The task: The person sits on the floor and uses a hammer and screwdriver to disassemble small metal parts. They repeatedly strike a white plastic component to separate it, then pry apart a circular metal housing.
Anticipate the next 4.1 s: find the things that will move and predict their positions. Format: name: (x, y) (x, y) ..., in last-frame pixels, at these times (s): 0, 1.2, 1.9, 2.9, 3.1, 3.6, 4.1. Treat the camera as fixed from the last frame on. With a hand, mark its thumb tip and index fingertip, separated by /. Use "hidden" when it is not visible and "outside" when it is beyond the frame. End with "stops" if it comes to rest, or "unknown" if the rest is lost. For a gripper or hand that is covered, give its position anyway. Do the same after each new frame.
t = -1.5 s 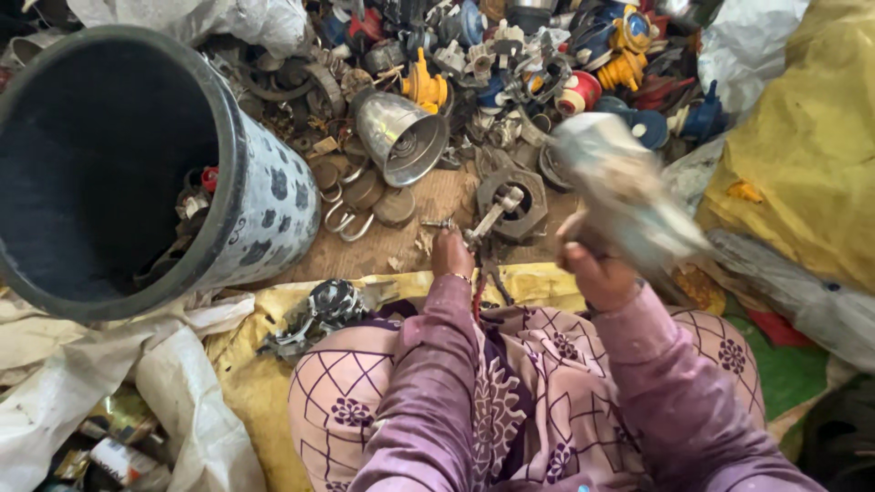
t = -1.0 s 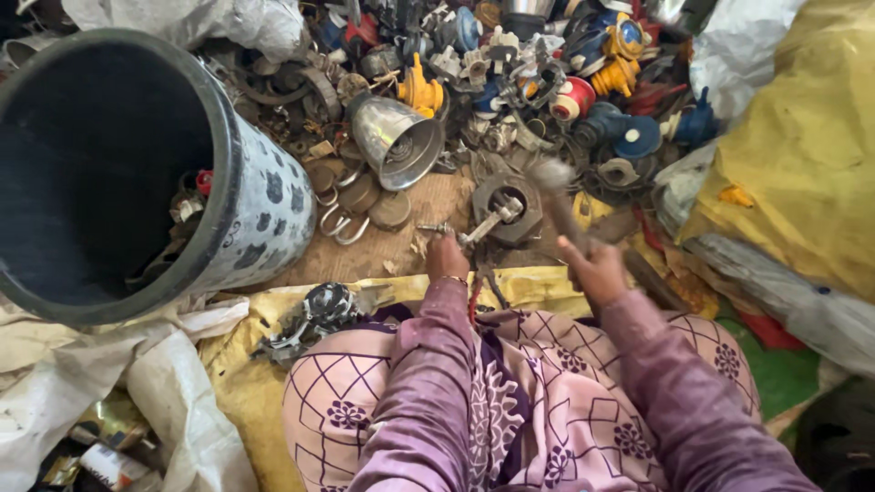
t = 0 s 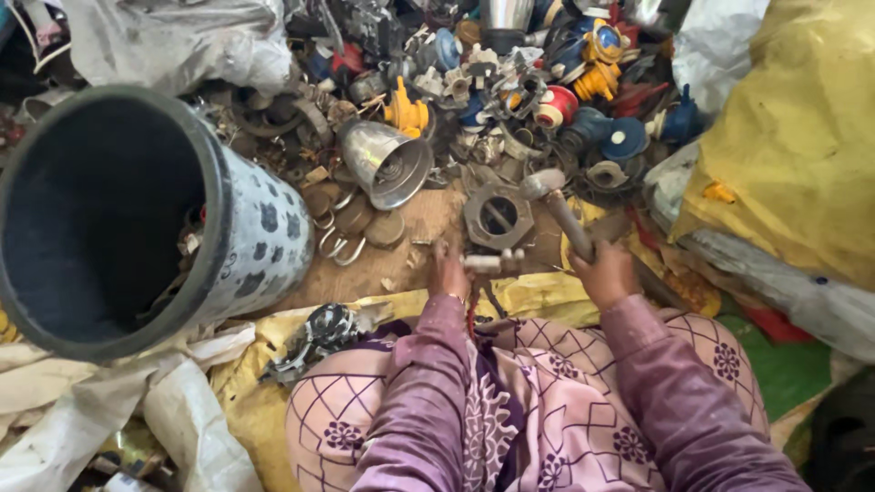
hammer with metal head: (567, 223) (538, 249) (551, 226) (566, 261) stops
long white plastic component: (491, 260) hidden hidden (458, 183) stops
circular metal housing: (518, 90) (503, 103) (490, 193) (475, 266) (448, 246) (421, 250) (440, 234)
left hand: (464, 270)/(454, 234) (524, 159)/(524, 131) (451, 209)/(444, 179) (429, 213)/(510, 195) (406, 206)/(467, 188) (384, 213)/(437, 199) (411, 202)/(461, 195)
right hand: (569, 254)/(588, 247) (539, 262)/(560, 238) (552, 237)/(564, 222) (655, 240)/(667, 228) (727, 237)/(746, 228) (632, 277)/(644, 265) (653, 273)/(674, 254)

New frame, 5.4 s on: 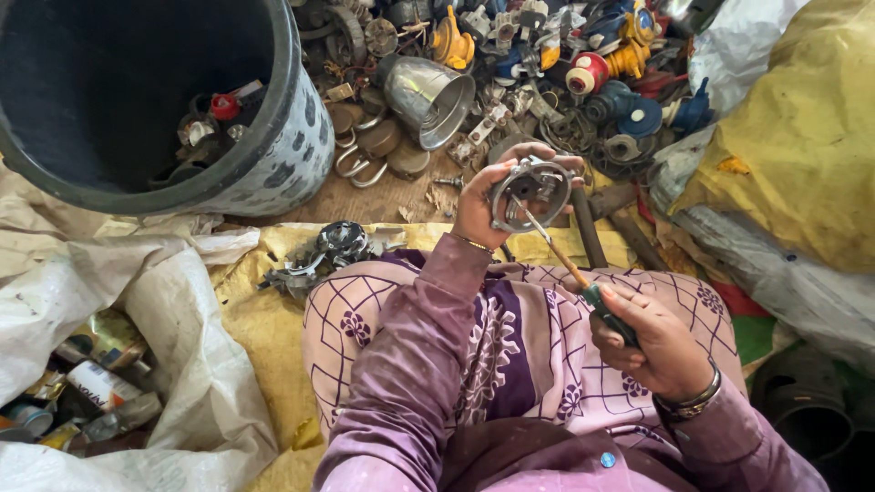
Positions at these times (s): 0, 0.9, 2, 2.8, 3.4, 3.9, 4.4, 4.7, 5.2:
circular metal housing: (530, 194) (532, 197) (507, 203) (498, 194) (503, 189) (500, 191) (503, 191) stops
green-handled screwdriver: (577, 275) (570, 275) (564, 249) (572, 252) (804, 354) hidden hidden hidden hidden
left hand: (503, 164)/(548, 150) (507, 167)/(547, 150) (493, 175)/(520, 163) (475, 170)/(506, 153) (474, 158)/(508, 147) (474, 161)/(506, 148) (478, 161)/(510, 149) (482, 163)/(513, 151) (484, 164)/(516, 154)
right hand: (610, 291)/(580, 293) (608, 293)/(568, 293) (576, 273)/(576, 242) (596, 275)/(601, 256) (798, 364)/(747, 348) (840, 404)/(787, 384) (851, 403)/(803, 391) (835, 388)/(794, 383) (798, 370)/(770, 373)

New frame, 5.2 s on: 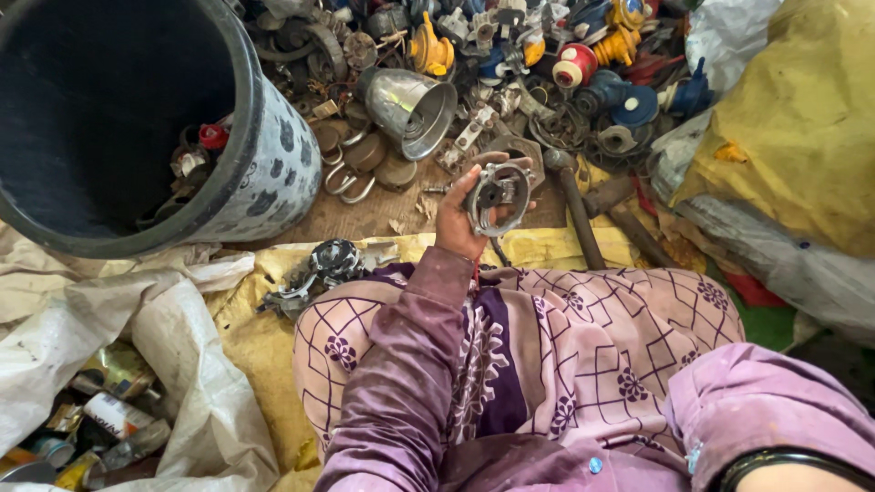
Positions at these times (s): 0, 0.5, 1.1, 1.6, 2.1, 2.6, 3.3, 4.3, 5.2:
circular metal housing: (499, 200) (488, 188) (497, 204) (512, 218) (514, 222) (516, 222) (519, 222) (516, 220) (501, 205)
green-handled screwdriver: hidden (740, 356) (558, 277) (561, 276) (566, 278) (572, 280) (572, 279) (569, 281) (571, 267)
left hand: (472, 170)/(504, 157) (447, 163)/(492, 140) (465, 166)/(514, 161) (498, 176)/(536, 181) (506, 177)/(542, 188) (505, 174)/(543, 188) (511, 178)/(547, 191) (515, 179)/(543, 189) (473, 163)/(520, 169)
right hand: (800, 379)/(770, 382) (724, 319)/(711, 333) (585, 315)/(574, 277) (583, 314)/(577, 279) (584, 314)/(580, 277) (591, 314)/(586, 280) (592, 313)/(586, 279) (595, 293)/(584, 312) (597, 267)/(573, 265)

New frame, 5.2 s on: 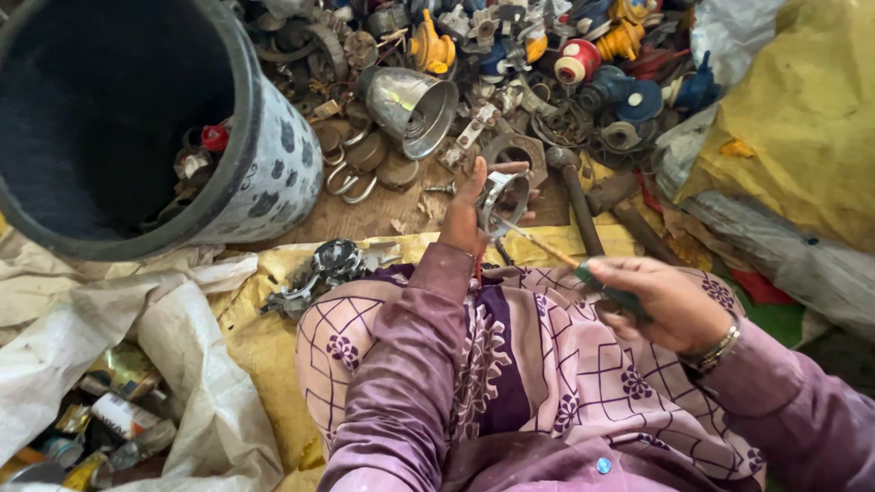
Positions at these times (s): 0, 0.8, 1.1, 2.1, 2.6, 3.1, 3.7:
circular metal housing: (503, 204) (496, 209) (500, 210) (442, 206) (366, 218) (390, 323) (420, 396)
green-handled screwdriver: (574, 265) (562, 270) (560, 258) (753, 344) hidden hidden hidden
left hand: (475, 161)/(522, 167) (460, 166)/(513, 171) (467, 169)/(515, 173) (390, 169)/(447, 169) (288, 207)/(350, 176) (305, 323)/(367, 282) (337, 395)/(375, 351)
right hand: (601, 265)/(576, 263) (589, 276)/(567, 291) (583, 287)/(575, 254) (736, 361)/(748, 337) (697, 355)/(705, 328) unknown

